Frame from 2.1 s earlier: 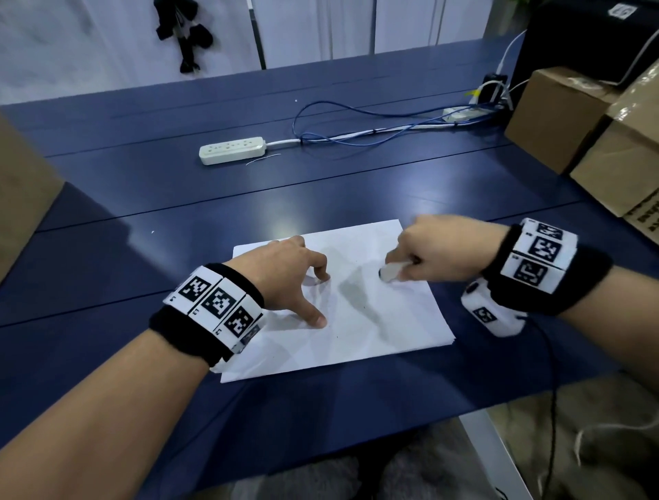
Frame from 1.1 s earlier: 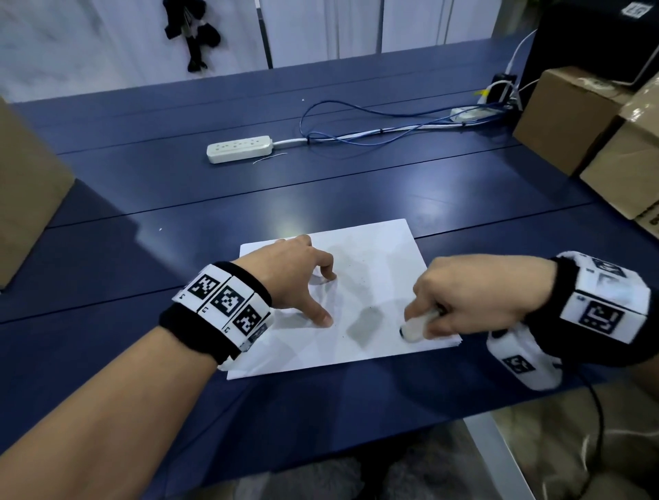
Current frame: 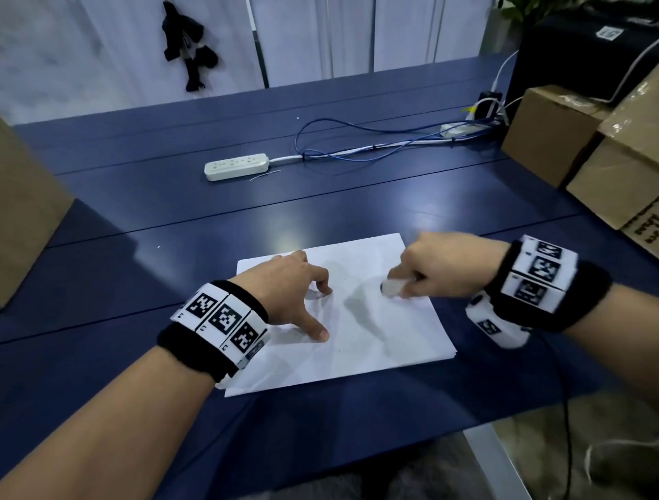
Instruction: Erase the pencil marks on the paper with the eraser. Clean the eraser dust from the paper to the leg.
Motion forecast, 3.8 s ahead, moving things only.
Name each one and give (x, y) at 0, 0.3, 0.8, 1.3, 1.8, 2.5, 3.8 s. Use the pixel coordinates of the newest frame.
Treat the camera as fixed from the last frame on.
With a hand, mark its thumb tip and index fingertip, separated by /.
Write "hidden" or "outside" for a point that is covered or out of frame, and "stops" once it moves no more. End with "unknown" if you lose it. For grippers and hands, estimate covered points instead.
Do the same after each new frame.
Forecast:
white sheet of paper: (336, 312) (336, 312) (336, 313) (335, 312) (332, 312) (332, 308) (348, 329)
white eraser: (394, 287) (392, 275) (398, 292) (412, 329) (434, 279) (469, 258) (479, 260)
left hand: (329, 338)/(329, 293) (329, 338)/(328, 293) (329, 338)/(328, 293) (328, 337)/(327, 293) (330, 338)/(330, 291) (241, 307)/(218, 296) (267, 323)/(237, 351)
right hand: (402, 292)/(403, 290) (397, 284)/(395, 280) (405, 296)/(398, 291) (419, 328)/(396, 322) (441, 292)/(446, 295) (471, 268)/(496, 271) (436, 318)/(424, 316)

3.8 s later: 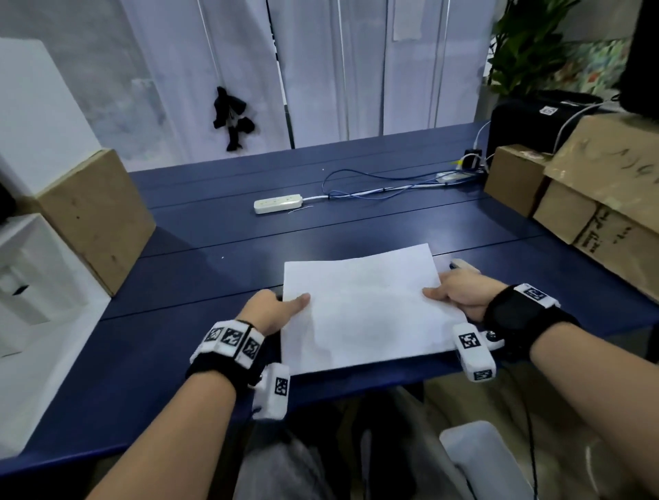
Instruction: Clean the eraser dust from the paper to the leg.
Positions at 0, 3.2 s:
white sheet of paper: (366, 309) (462, 455)
left hand: (310, 297)/(288, 317) (429, 441)/(421, 440)

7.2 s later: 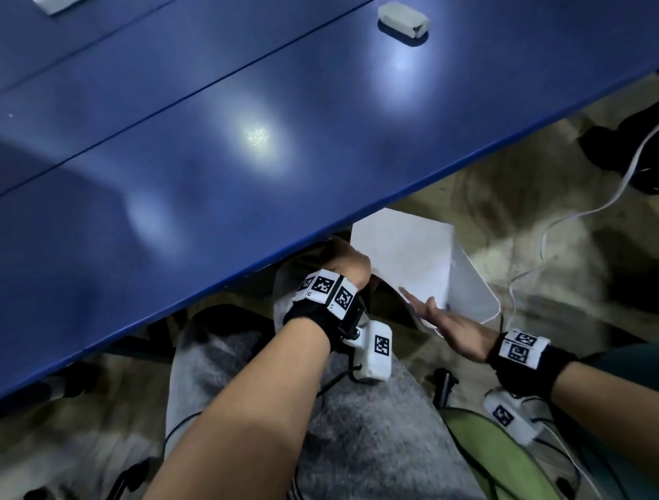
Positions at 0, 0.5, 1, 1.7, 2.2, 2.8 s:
white sheet of paper: (407, 258) (404, 261) (398, 280) (387, 287) (253, 254) (188, 111)
left hand: (358, 256)/(348, 249) (356, 260)/(341, 249) (364, 274)/(361, 276) (308, 288)/(301, 293) (80, 291)/(112, 287) (94, 130)/(66, 145)

